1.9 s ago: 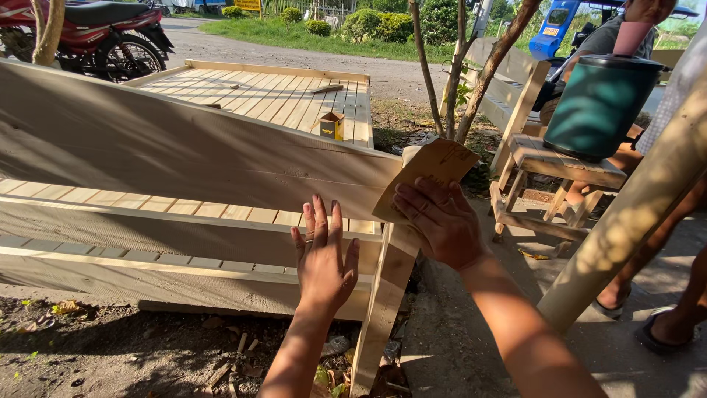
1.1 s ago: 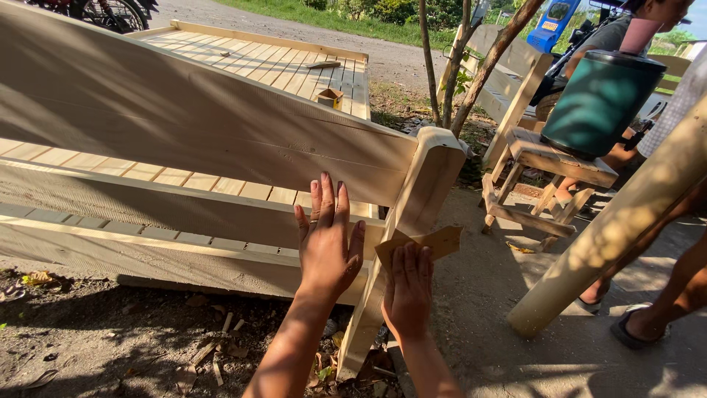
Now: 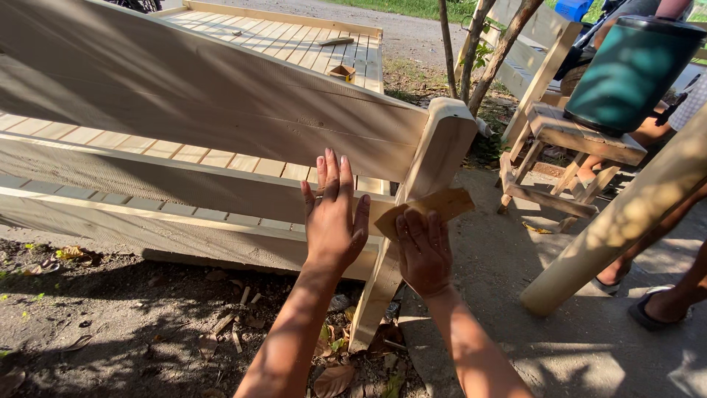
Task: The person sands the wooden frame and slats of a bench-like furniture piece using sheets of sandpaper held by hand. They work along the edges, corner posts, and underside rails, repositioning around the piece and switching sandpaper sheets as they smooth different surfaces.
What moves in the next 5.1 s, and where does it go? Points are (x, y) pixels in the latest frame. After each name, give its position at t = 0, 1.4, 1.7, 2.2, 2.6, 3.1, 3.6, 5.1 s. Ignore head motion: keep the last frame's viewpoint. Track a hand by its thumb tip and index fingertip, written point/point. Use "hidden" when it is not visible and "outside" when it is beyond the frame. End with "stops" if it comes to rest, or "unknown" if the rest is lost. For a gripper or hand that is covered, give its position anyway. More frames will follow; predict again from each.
sheet of sandpaper with tan backing: (424, 212) (409, 145) (394, 173) (404, 146) (411, 116) (390, 186) (388, 193) (389, 169)
left hand: (364, 198)/(342, 159) (410, 160)/(407, 133) (397, 182)/(402, 164) (402, 157)/(410, 151) (406, 131)/(416, 118) (389, 197)/(391, 168) (393, 201)/(384, 169) (414, 170)/(405, 136)
right hand: (396, 238)/(397, 215) (453, 165)/(416, 157) (444, 174)/(435, 151) (443, 170)/(424, 147) (445, 167)/(421, 148) (437, 164)/(420, 134) (438, 156)/(421, 127) (429, 146)/(412, 124)

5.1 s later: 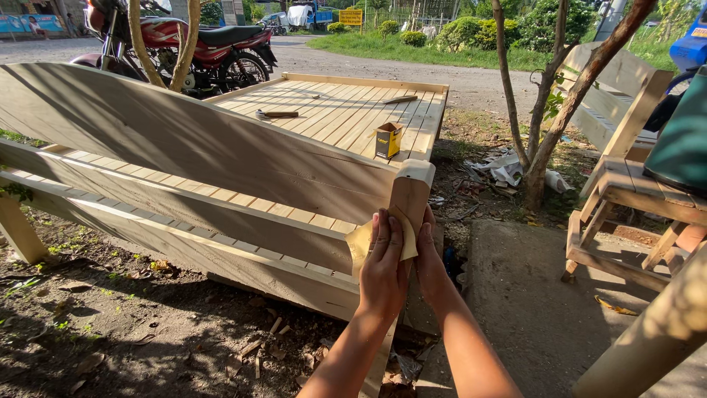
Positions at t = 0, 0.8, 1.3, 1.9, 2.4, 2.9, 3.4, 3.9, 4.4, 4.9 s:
sheet of sandpaper with tan backing: (379, 240) (389, 227) (374, 284) (373, 293) (382, 304) (388, 287) (371, 305) (382, 297) (374, 306) (384, 307)
left hand: (405, 243)/(394, 210) (393, 239)/(382, 206) (384, 276)/(383, 251) (377, 293)/(380, 275) (381, 320)/(382, 286) (391, 298)/(389, 274) (385, 315)/(386, 281) (383, 313)/(385, 285) (385, 316)/(384, 287) (385, 325)/(380, 294)
right hand: (430, 219)/(419, 197) (428, 220)/(419, 197) (425, 219)/(419, 198) (437, 220)/(426, 202) (455, 250)/(438, 235) (452, 269)/(449, 253) (461, 272)/(455, 253) (462, 270)/(452, 251) (470, 268)/(457, 247) (471, 262)/(453, 243)

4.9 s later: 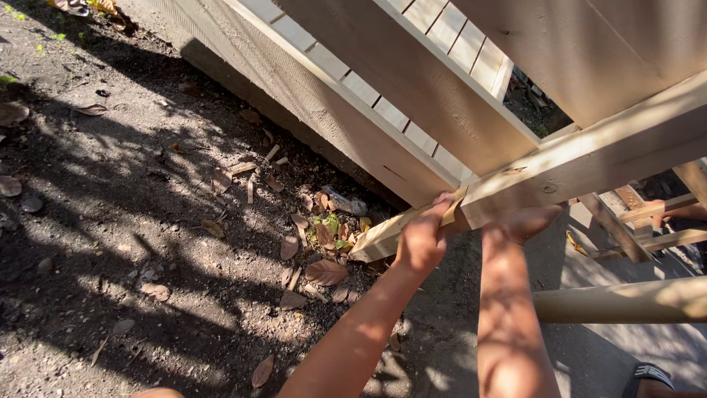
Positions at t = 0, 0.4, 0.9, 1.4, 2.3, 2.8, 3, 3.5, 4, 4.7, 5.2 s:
sheet of sandpaper with tan backing: (451, 207) (448, 210) (446, 208) (473, 197) (400, 242) (531, 245) outside (520, 205) outside (639, 167) (632, 157)
left hand: (441, 224)/(453, 191) (441, 222)/(452, 197) (436, 224)/(446, 199) (456, 229)/(481, 192) (404, 255)/(434, 239) (526, 231)/(523, 226) (484, 184)/(478, 172) (456, 171)/(456, 160) (476, 173)/(483, 165) (563, 173)/(594, 131) (561, 180)/(588, 125)
right hand: (560, 194)/(544, 162) (552, 191)/(538, 160) (546, 190)/(534, 163) (533, 193)/(520, 170) (535, 228)/(510, 216) (543, 243)/(515, 225) outside (498, 224)/(489, 190) outside (631, 166)/(576, 176) (619, 163)/(570, 171)

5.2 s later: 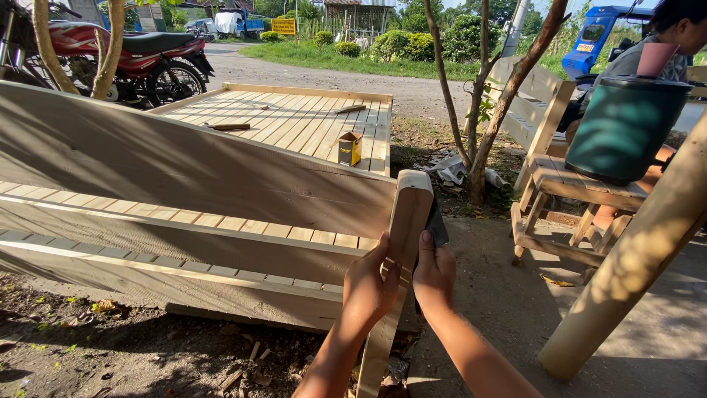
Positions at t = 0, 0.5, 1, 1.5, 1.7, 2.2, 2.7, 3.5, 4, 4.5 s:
sheet of sandpaper with tan backing: (435, 226) (434, 226) (436, 224) (431, 236) (433, 231) (435, 222) (436, 219) (428, 197) (407, 296) (398, 316)
left hand: (395, 263)/(386, 229) (398, 264)/(386, 230) (399, 265)/(386, 231) (398, 263)/(388, 231) (399, 263)/(386, 230) (401, 267)/(386, 229) (391, 270)/(379, 232) (349, 249)/(356, 227) (333, 315)/(331, 291) (324, 315)/(322, 295)
right hand: (426, 234)/(418, 249) (427, 230)/(413, 245) (427, 230)/(413, 247) (424, 240)/(415, 267) (428, 236)/(413, 254) (428, 230)/(411, 239) (431, 227)/(411, 229) (410, 227)/(400, 199) (417, 310)/(385, 305) (396, 336)/(374, 324)

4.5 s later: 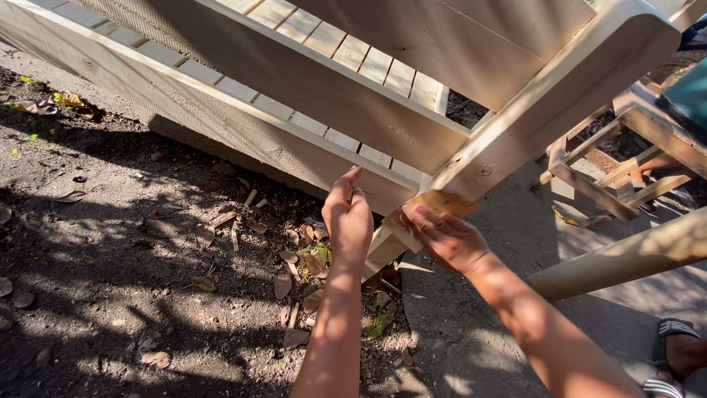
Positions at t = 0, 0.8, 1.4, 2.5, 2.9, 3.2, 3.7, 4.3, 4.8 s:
sheet of sandpaper with tan backing: (433, 214) (405, 250) (547, 174) (418, 199) (443, 182) (369, 241) (364, 251) (379, 227) (369, 229)
left hand: (355, 190)/(357, 166) (349, 196)/(351, 178) (368, 192)/(375, 176) (409, 222)/(414, 199) (420, 219)/(431, 189) (380, 247)/(384, 230) (364, 257)/(368, 254) (385, 228)/(394, 238) (377, 227)/(383, 238)
right hand: (422, 233)/(403, 214) (416, 269)/(390, 251) (519, 205)/(512, 178) (447, 199)/(435, 194) (440, 206)/(431, 190) (442, 207)/(426, 197) (446, 217)/(434, 205) (449, 223)/(440, 209) (449, 223)/(439, 209)

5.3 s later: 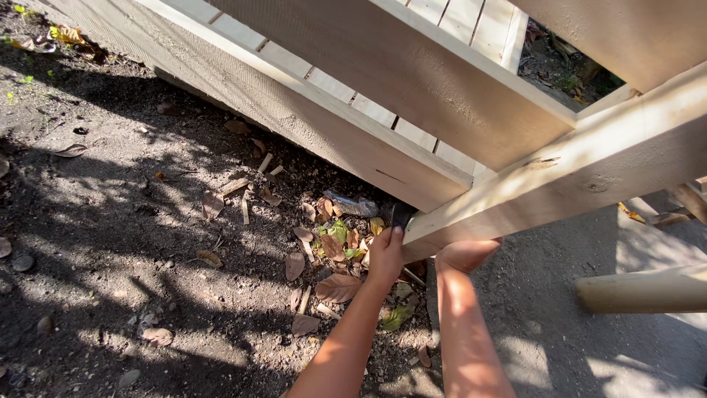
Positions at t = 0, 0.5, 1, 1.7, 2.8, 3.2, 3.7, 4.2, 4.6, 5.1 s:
sheet of sandpaper with tan backing: (395, 217) (399, 216) (415, 224) (411, 212) (400, 227) (405, 221) (405, 226) (416, 230) (420, 229) (413, 222)
left hand: (400, 221)/(404, 237) (408, 212)/(410, 214) (415, 212)/(415, 216) (413, 211)/(412, 221) (402, 226)/(401, 232) (413, 224)/(415, 230) (409, 232)/(414, 232) (416, 236)/(420, 241) (422, 230)/(425, 236) (409, 225)/(413, 230)
right hand: (498, 226)/(489, 204) (500, 229)/(492, 205) (501, 231)/(492, 209) (506, 233)/(501, 209) (466, 270)/(474, 239) (488, 265)/(489, 239) (485, 264)/(490, 236) (471, 260)/(472, 232) (472, 263)/(486, 234) (474, 262)/(483, 233)

